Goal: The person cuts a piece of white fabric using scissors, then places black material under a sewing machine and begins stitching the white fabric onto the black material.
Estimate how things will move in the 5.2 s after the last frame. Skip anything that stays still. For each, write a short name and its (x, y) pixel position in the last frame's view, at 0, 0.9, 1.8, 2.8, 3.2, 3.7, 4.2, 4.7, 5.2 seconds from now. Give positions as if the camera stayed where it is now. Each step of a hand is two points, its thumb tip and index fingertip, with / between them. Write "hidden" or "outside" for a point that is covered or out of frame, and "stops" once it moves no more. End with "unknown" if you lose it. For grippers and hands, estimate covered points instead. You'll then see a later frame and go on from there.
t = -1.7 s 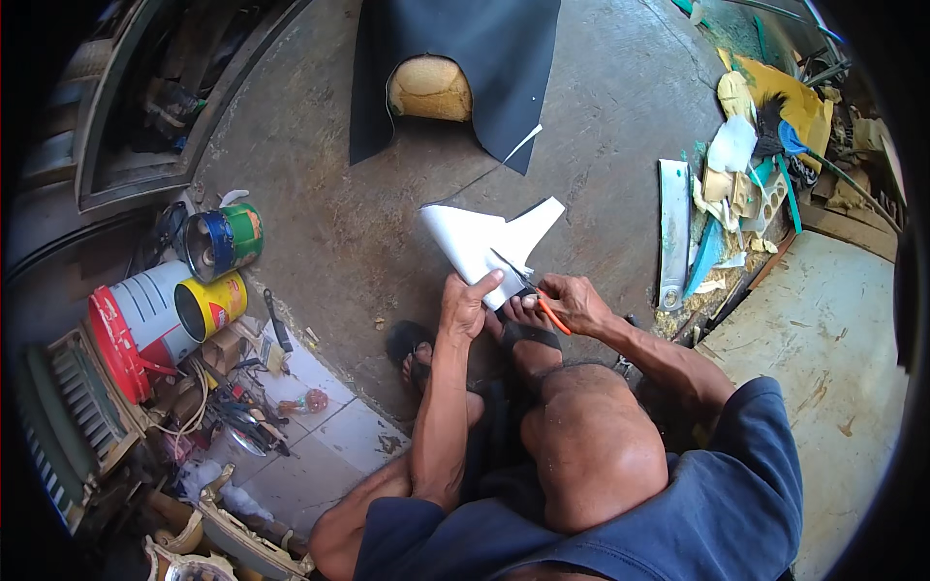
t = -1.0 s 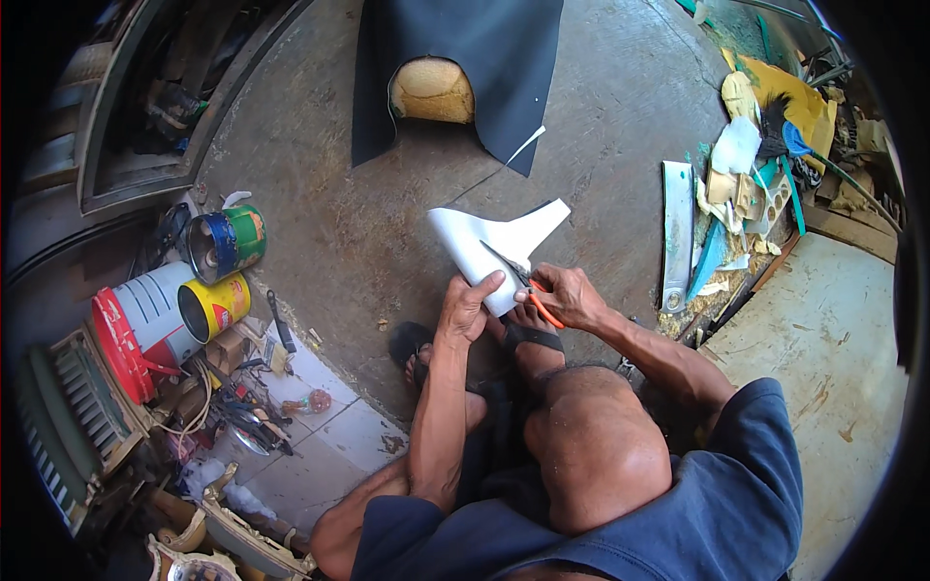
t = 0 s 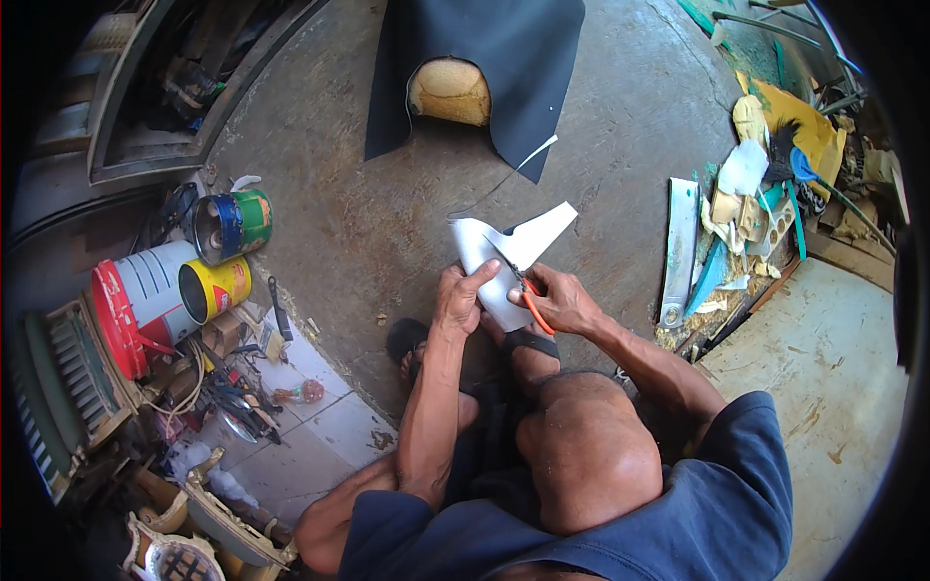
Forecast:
orange-handled scissors: (523, 286) (530, 277) (533, 268) (535, 283) (534, 286) (535, 282) (537, 287) (533, 286) (527, 287)
rounded white-backed black vinyl patch: (488, 273) (496, 276) (485, 296) (498, 272) (494, 276) (488, 300) (480, 315) (476, 316) (471, 315)
left hand: (493, 260)/(492, 251) (498, 241)/(502, 239) (500, 255)/(502, 253) (498, 238)/(502, 236) (493, 241)/(497, 239) (499, 258)/(500, 251) (502, 275)/(500, 269) (488, 259)/(492, 258) (480, 259)/(484, 263)
right hand: (510, 295)/(527, 289) (516, 281)/(527, 284) (527, 279)/(535, 275) (520, 283)/(526, 282) (521, 293)/(529, 289) (527, 292)/(536, 284) (527, 296)/(543, 289) (519, 289)/(530, 286) (508, 292)/(523, 290)

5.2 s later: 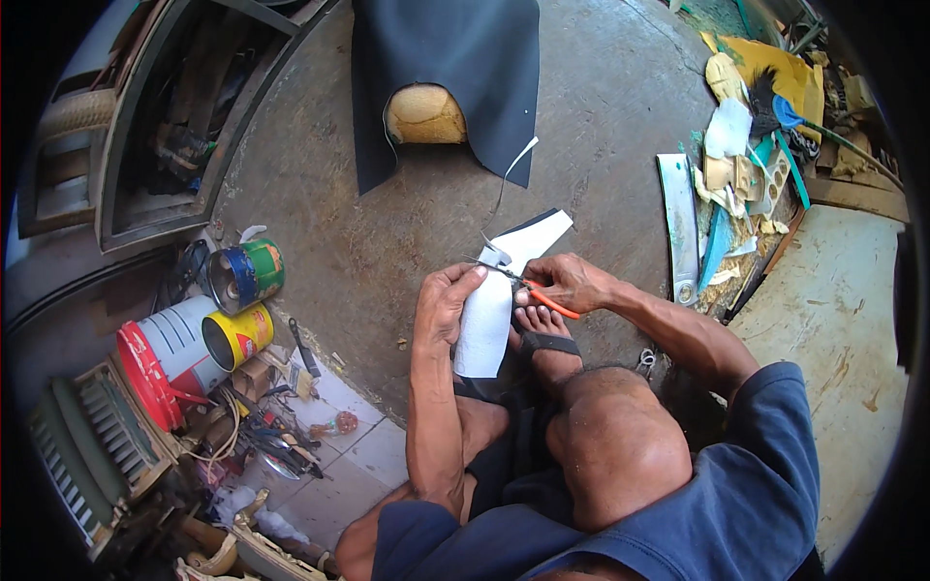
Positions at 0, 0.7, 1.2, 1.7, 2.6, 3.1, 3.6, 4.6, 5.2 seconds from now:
orange-handled scissors: (530, 289) (528, 285) (535, 287) (638, 196) stops
rounded white-backed black vinyl patch: (484, 325) (467, 331) (468, 330) (469, 289) (458, 221) (417, 130) (413, 128) (426, 133) (482, 124)
angular white fabric offcut: (529, 240) (510, 245) (510, 245) (523, 242) hidden hidden hidden hidden hidden
left hand: (484, 270)/(489, 273) (475, 283)/(480, 282) (481, 289)/(481, 289) (382, 280)/(431, 237) (436, 226)/(443, 204) (380, 134)/(374, 127) (373, 137)/(358, 129) (401, 129)/(368, 113) (439, 113)/(432, 114)
right hand: (516, 297)/(532, 293) (523, 303)/(544, 287) (529, 303)/(548, 290) (570, 228)/(573, 191) (515, 234)/(511, 185) (447, 142)/(451, 141) (439, 135)/(461, 152) (471, 158)/(488, 149) (516, 110)/(523, 111)

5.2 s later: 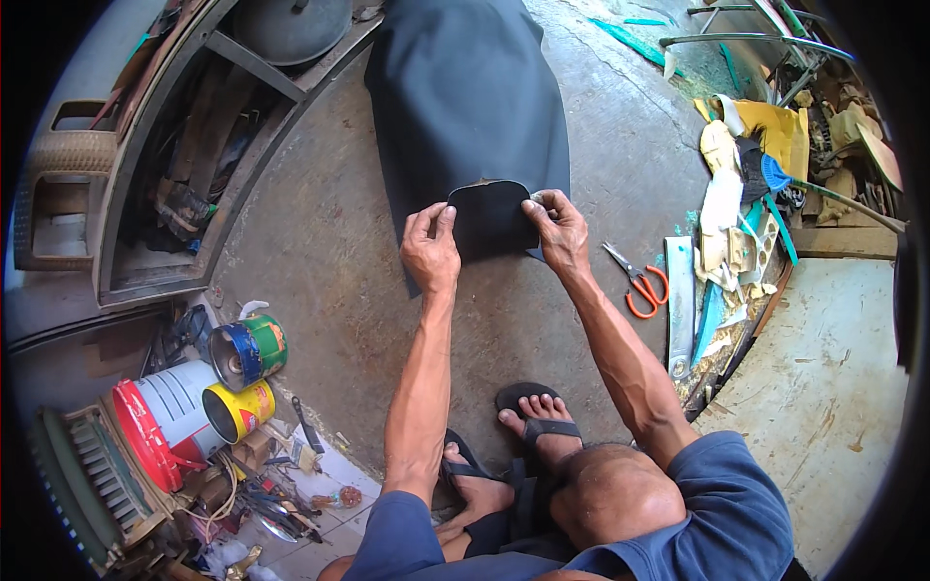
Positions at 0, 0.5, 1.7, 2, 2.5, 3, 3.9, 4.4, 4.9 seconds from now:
rounded white-backed black vinyl patch: (491, 218) (495, 215) (494, 225) (414, 216) (435, 250) (406, 259) (345, 389) hidden hidden
large black vinyl seat cover: (468, 106) (468, 106) (468, 106) (468, 106) (468, 78) (518, 89) (480, 201) (116, 184) outside
left hand: (450, 206)/(442, 205) (456, 202)/(448, 202) (478, 225)/(463, 222) (367, 220)/(370, 214) (477, 169)/(479, 163) (451, 172)/(448, 169) (429, 381)/(425, 378) (206, 458)/(217, 457) outside
right hand: (525, 203)/(530, 202) (530, 198)/(532, 199) (523, 233)/(527, 228) (601, 270)/(612, 246) (611, 309)/(630, 285) (648, 473)/(652, 465) (538, 360)/(546, 359) outside/(355, 547) unknown

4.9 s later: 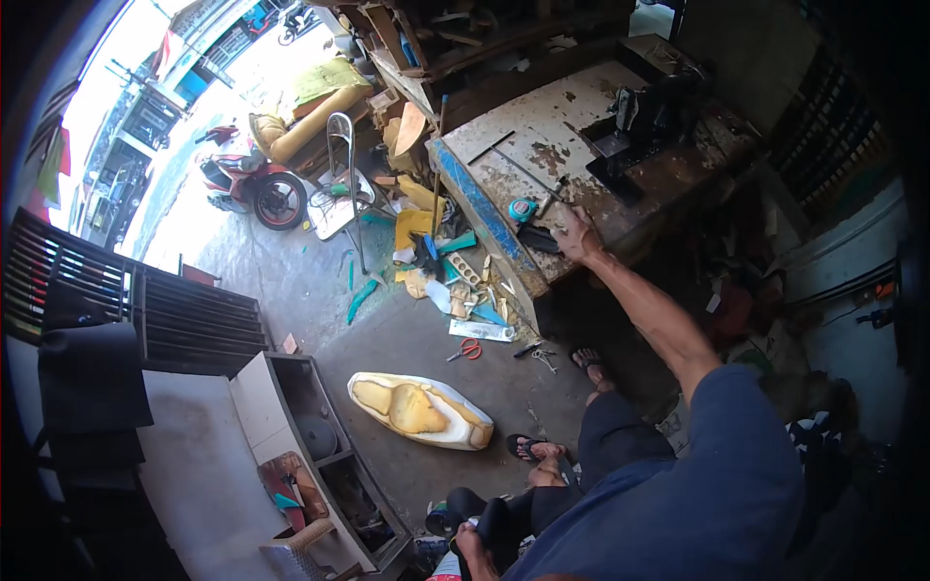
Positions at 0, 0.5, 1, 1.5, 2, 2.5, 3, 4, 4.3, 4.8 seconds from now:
large black vinyl seat cover: (491, 526) (570, 476) (570, 428) (514, 414) (564, 358) (548, 377) (534, 394) (602, 404) (607, 407) (610, 409)
T-shaped metal wrench: (523, 170) (510, 164) (481, 175) (481, 175) hidden hidden hidden hidden hidden hidden
teal tape measure: (523, 211) (523, 211) (497, 208) (617, 141) (734, 119) stops
black cylindrical object: hidden hidden hidden hidden hidden (679, 141) (700, 151) (660, 254) (656, 249) (679, 244)
left hand: (468, 524)/(475, 521) (564, 509)/(565, 510) (566, 472)/(569, 473) (519, 432)/(522, 438) (560, 406)/(560, 415) (577, 434)/(575, 446) (519, 408)/(517, 419) (594, 387)/(585, 398) (597, 389)/(588, 400) (601, 401)/(593, 413)
right hand: (550, 231)/(556, 203) (540, 199)/(539, 190) (484, 240)/(487, 211) (595, 180)/(596, 156) (725, 122)/(735, 121) (673, 145)/(680, 129) (698, 152)/(703, 145) (651, 256)/(657, 250) stops

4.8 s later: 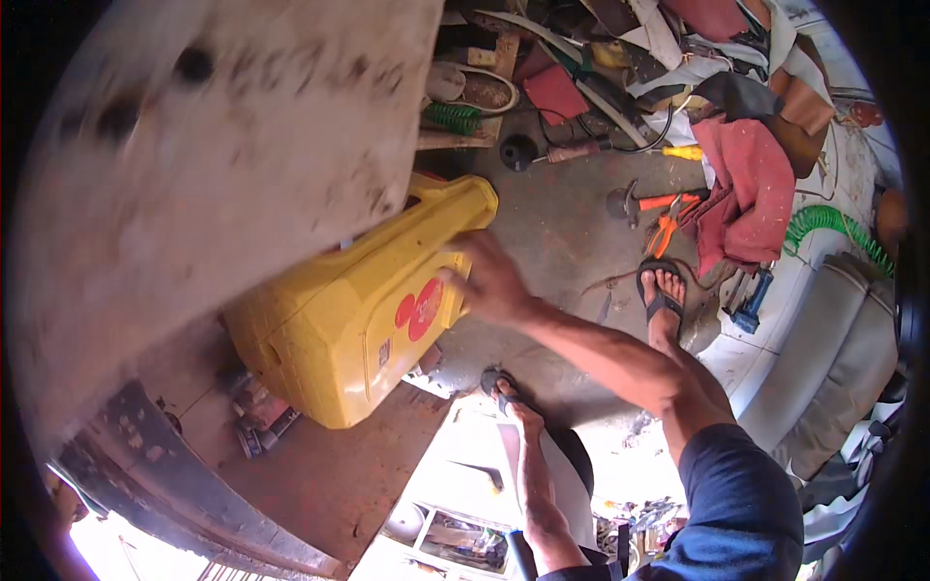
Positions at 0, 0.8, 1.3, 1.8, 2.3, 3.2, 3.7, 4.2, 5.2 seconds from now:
large black vinyl seat cover: (567, 479) (530, 556) (512, 542) (520, 507) (523, 523) (498, 511) (506, 549) (535, 576) (611, 574)
black smartphone: (229, 518) (229, 518) (220, 514) outside hidden hidden hidden hidden hidden
yellow plastic stool: (363, 305) (523, 396) (569, 414) stops
black power cord with plug: hidden hidden hidden hidden hidden hidden hidden (619, 153) (847, 263)
left hand: (518, 533)/(523, 533) (530, 568)/(537, 566) (530, 573)/(542, 567) (547, 531)/(555, 522) (557, 571)/(565, 567) (518, 496)/(521, 489) (511, 541)/(510, 534) (523, 580)/(519, 574) outside
right hand: (443, 275)/(445, 242) (548, 373)/(554, 369) (274, 509)/(204, 489) outside/(157, 474) unknown

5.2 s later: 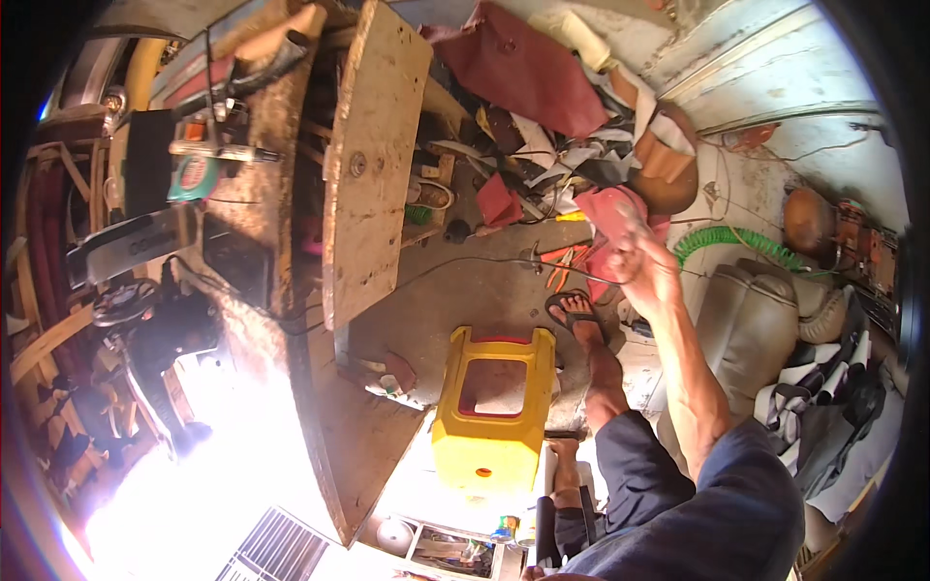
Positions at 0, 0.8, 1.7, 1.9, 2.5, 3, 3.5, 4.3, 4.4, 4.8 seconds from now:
large black vinyl seat cover: (552, 523) (554, 478) (552, 474) (567, 417) (558, 411) (534, 410) (522, 451) (468, 469) (437, 492) (273, 550)
black power cord with plug: (607, 276) (600, 455) (881, 277) (849, 183) (833, 119) (813, 108) (826, 123) hidden hidden hidden
left hand: (532, 540)/(523, 535) (578, 495)/(558, 456) (559, 362)/(562, 355) (583, 292)/(591, 258) (538, 448)/(541, 436) (521, 458)/(520, 448) (516, 528)/(512, 517) (439, 533)/(437, 524) (384, 548)/(386, 539) (296, 566)/(297, 557)
right hand: (643, 233)/(625, 205) (607, 446)/(609, 432) (870, 256)/(867, 259) (850, 181)/(845, 181) (841, 116)/(845, 115) (838, 123)/(838, 120) (806, 162)/(798, 156) (448, 415)/(457, 384) (441, 434)/(447, 396) outside/(278, 540)

